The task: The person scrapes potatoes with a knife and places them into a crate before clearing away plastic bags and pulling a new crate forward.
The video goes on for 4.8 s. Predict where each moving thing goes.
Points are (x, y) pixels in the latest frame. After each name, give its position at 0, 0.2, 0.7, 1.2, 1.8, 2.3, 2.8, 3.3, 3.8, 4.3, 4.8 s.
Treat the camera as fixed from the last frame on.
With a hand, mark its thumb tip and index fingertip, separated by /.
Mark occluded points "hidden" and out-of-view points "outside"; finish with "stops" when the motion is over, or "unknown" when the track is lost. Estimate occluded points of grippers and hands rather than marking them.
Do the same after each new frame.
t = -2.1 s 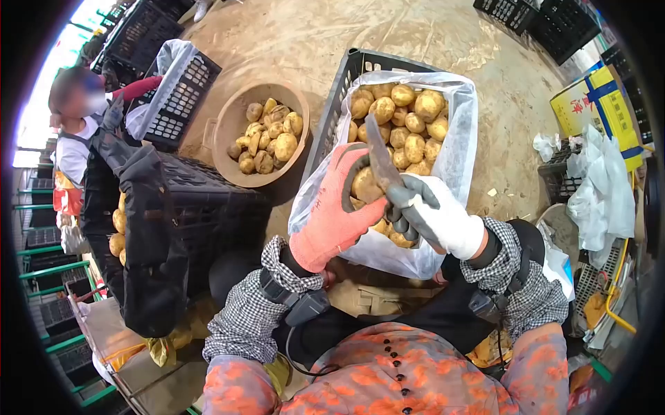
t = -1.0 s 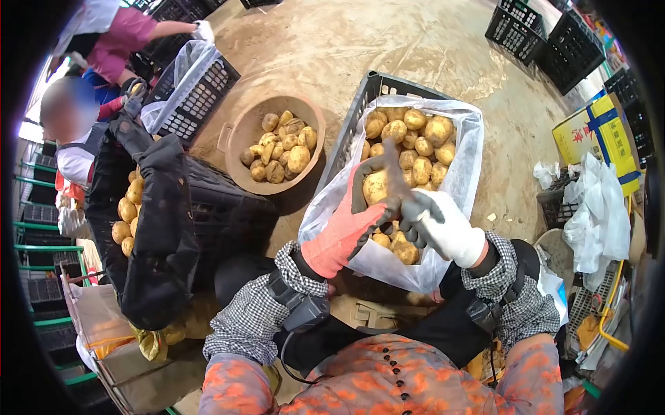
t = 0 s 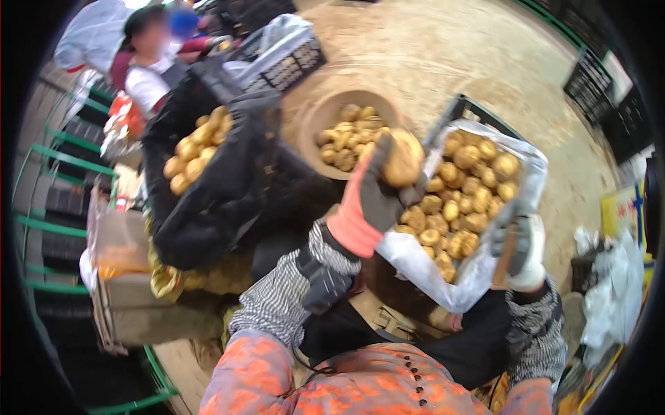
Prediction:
wooden-handled knife: (511, 233) (542, 229) (575, 221) (603, 238) (579, 223) (539, 207) (541, 213) (571, 222) (569, 200) (554, 214) (549, 207)
round yellow potato: (400, 158) (211, 125) hidden hidden hidden hidden hidden hidden hidden hidden hidden
round speckled potato: hidden hidden hidden hidden (499, 205) (303, 281) hidden hidden hidden hidden hidden
smaller yellow potato: hidden hidden hidden hidden (481, 240) (301, 328) hidden hidden hidden hidden hidden
oval yellow potato: (463, 245) (463, 245) (463, 245) (463, 245) (463, 245) (463, 245) (463, 245) (463, 245) (471, 242) (465, 218) (80, 282)
left hand: (375, 139)/(406, 143) (194, 135)/(241, 97) (444, 244)/(443, 224) (450, 222)/(447, 195) (493, 218)/(494, 196) (285, 307)/(309, 254) (70, 304)/(70, 290) (435, 225)/(438, 208) (469, 250)/(471, 229) (437, 190)/(464, 203) (80, 274)/(81, 259)
right hand: (520, 205)/(509, 216) (553, 210)/(535, 224) (590, 211)/(566, 219) (616, 227)/(598, 240) (592, 208)/(571, 218) (546, 191)/(538, 192) (545, 195)/(536, 198) (581, 209)/(562, 207) (576, 190)/(559, 194) (562, 202)/(549, 198) (553, 191)/(543, 189)

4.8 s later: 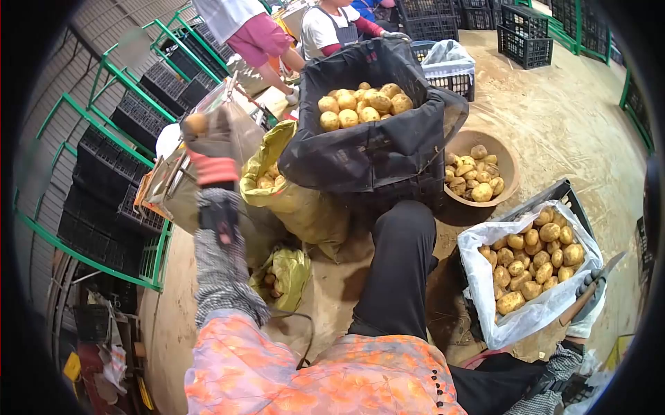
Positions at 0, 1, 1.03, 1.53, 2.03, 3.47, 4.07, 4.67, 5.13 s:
wooden-handled knife: (592, 288) (605, 273) (605, 273) (599, 275) (613, 271) (600, 293) (612, 275) (573, 270) (563, 271)
left hand: (202, 118)/(209, 110) (483, 257)/(490, 251) (486, 259)/(494, 251) (533, 248)/(536, 247) (514, 277)/(522, 259) (314, 106)/(323, 90) (480, 301)/(486, 287) (552, 259)/(561, 241) (549, 260)/(560, 234)
right hand: (600, 276)/(593, 272) (613, 264)/(603, 261) (613, 264)/(603, 261) (609, 264)/(597, 262) (621, 264)/(610, 261) (609, 286)/(603, 281) (625, 261)/(613, 259) (575, 273)/(564, 271) (566, 269)/(556, 267)

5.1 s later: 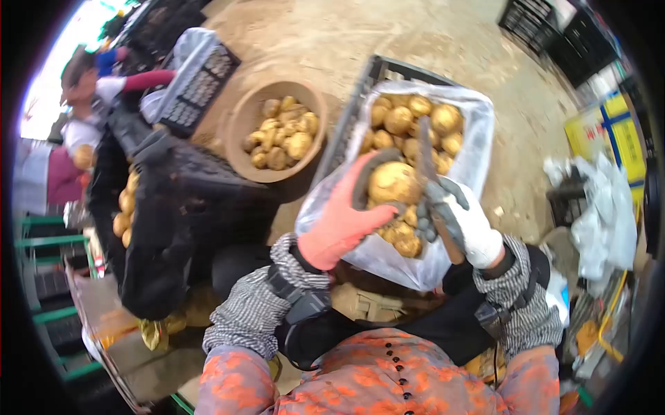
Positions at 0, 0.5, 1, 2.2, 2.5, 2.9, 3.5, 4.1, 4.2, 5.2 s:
wooden-handled knife: (434, 195) (460, 167) (477, 159) (528, 155) (491, 183) (433, 206) (412, 223) (434, 206) (432, 208) (462, 206)
round dirt-marked potato: (394, 186) (311, 277) hidden hidden hidden hidden hidden hidden hidden hidden
large dirt-patched potato: (406, 242) hidden hidden (409, 239) (414, 195) (397, 199) (395, 200) (399, 203) (400, 202) (358, 229)
left hand: (396, 212)/(390, 156) (307, 294)/(300, 242) (91, 393)/(89, 390) (411, 246)/(406, 223) (407, 211)/(411, 184) (399, 235)/(390, 180) (393, 229)/(383, 162) (401, 230)/(392, 170) (406, 228)/(395, 166) (369, 252)/(350, 196)
right hand: (436, 195)/(421, 195) (460, 151)/(450, 154) (474, 138)/(467, 145) (539, 141)/(515, 145) (501, 183)/(476, 185) (432, 207)/(420, 218) (413, 236)/(414, 229) (429, 201)/(422, 223) (429, 199)/(423, 224) (467, 179)/(455, 174)

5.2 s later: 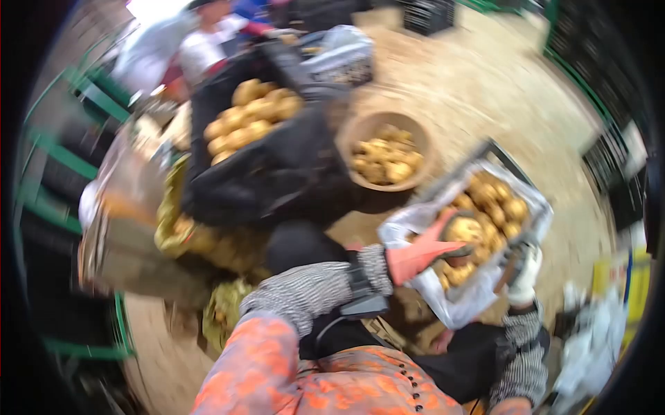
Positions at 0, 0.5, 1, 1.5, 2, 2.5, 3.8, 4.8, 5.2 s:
wooden-handled knife: (514, 261) (523, 238) (535, 251) (565, 236) (564, 243) (514, 242) (496, 242) (486, 242) (504, 239)
large dirt-patched potato: (462, 234) (214, 211) hidden hidden hidden hidden hidden hidden hidden
large oblong potato: hidden hidden hidden hidden (455, 263) (503, 243) (486, 222) (480, 226) (482, 219)
left hand: (455, 258)/(463, 214) (201, 219)/(205, 197) (232, 189)/(229, 168) (424, 266)/(427, 250) (455, 257)/(455, 254) (496, 241)/(499, 219) (478, 249)/(483, 197) (472, 250)/(480, 202) (481, 241)/(480, 199)
right hand: (526, 243)/(518, 239) (529, 224)/(522, 228) (545, 236)/(535, 233) (576, 225)/(560, 225) (577, 232)/(559, 231) (522, 241)/(516, 233) (497, 243)/(489, 248) (483, 249)/(481, 249) (502, 237)/(491, 248)

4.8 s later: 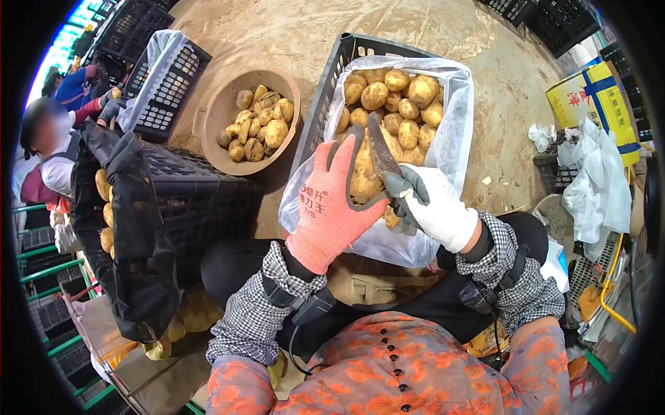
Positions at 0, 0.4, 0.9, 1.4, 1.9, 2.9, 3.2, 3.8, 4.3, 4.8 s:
wooden-handled knife: (393, 178) (415, 164) (396, 182) (424, 161) (424, 167) (421, 177) (421, 169) (408, 170) (387, 181) (465, 155)
large oblong potato: (370, 166) (365, 158) (365, 163) (381, 165) (370, 167) (355, 170) (360, 175) (357, 184) (340, 208) (98, 216)
left hand: (379, 201)/(351, 137) (379, 191)/(348, 131) (382, 205)/(347, 134) (371, 204)/(361, 146) (357, 191)/(355, 138) (369, 205)/(336, 129) (375, 216)/(330, 130) (369, 220)/(346, 144) (317, 183)/(329, 164) (117, 209)/(135, 150)
right hand: (392, 192)/(393, 187) (409, 167)/(402, 186) (397, 192)/(396, 204) (420, 152)/(404, 143) (415, 173)/(399, 141) (396, 208)/(398, 152) (404, 190)/(399, 158) (393, 187)/(394, 171) (374, 204)/(376, 182) (448, 169)/(438, 147)

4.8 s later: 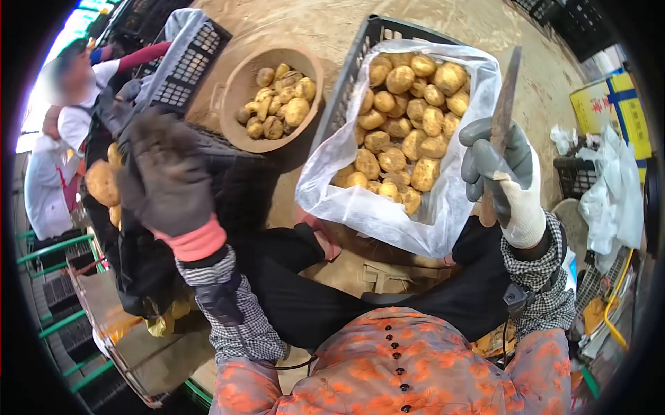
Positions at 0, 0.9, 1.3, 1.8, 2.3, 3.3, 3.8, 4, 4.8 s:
wooden-handled knife: (499, 140) (544, 110) (487, 138) (440, 151) (426, 157) (463, 142) (441, 147) (460, 144) (427, 164)
large oval mottled potato: (366, 164) (374, 164) (433, 112) (413, 106) (414, 123) (416, 144) (422, 153) (416, 142) (408, 175)
left hand: (125, 176)/(148, 115) (376, 163)/(363, 145) (400, 128)/(395, 85) (399, 136)/(373, 94) (396, 144)/(377, 100) (407, 183)/(397, 118) (392, 178)/(409, 123) (406, 183)/(396, 114) (385, 135)/(398, 129)
right hand: (482, 151)/(471, 129) (542, 113)/(520, 111) (491, 134)/(465, 145) (437, 156)/(424, 157) (429, 170)/(422, 173) (462, 133)/(446, 155) (452, 152)/(444, 172) (453, 149)/(446, 176) (431, 171)/(432, 180)

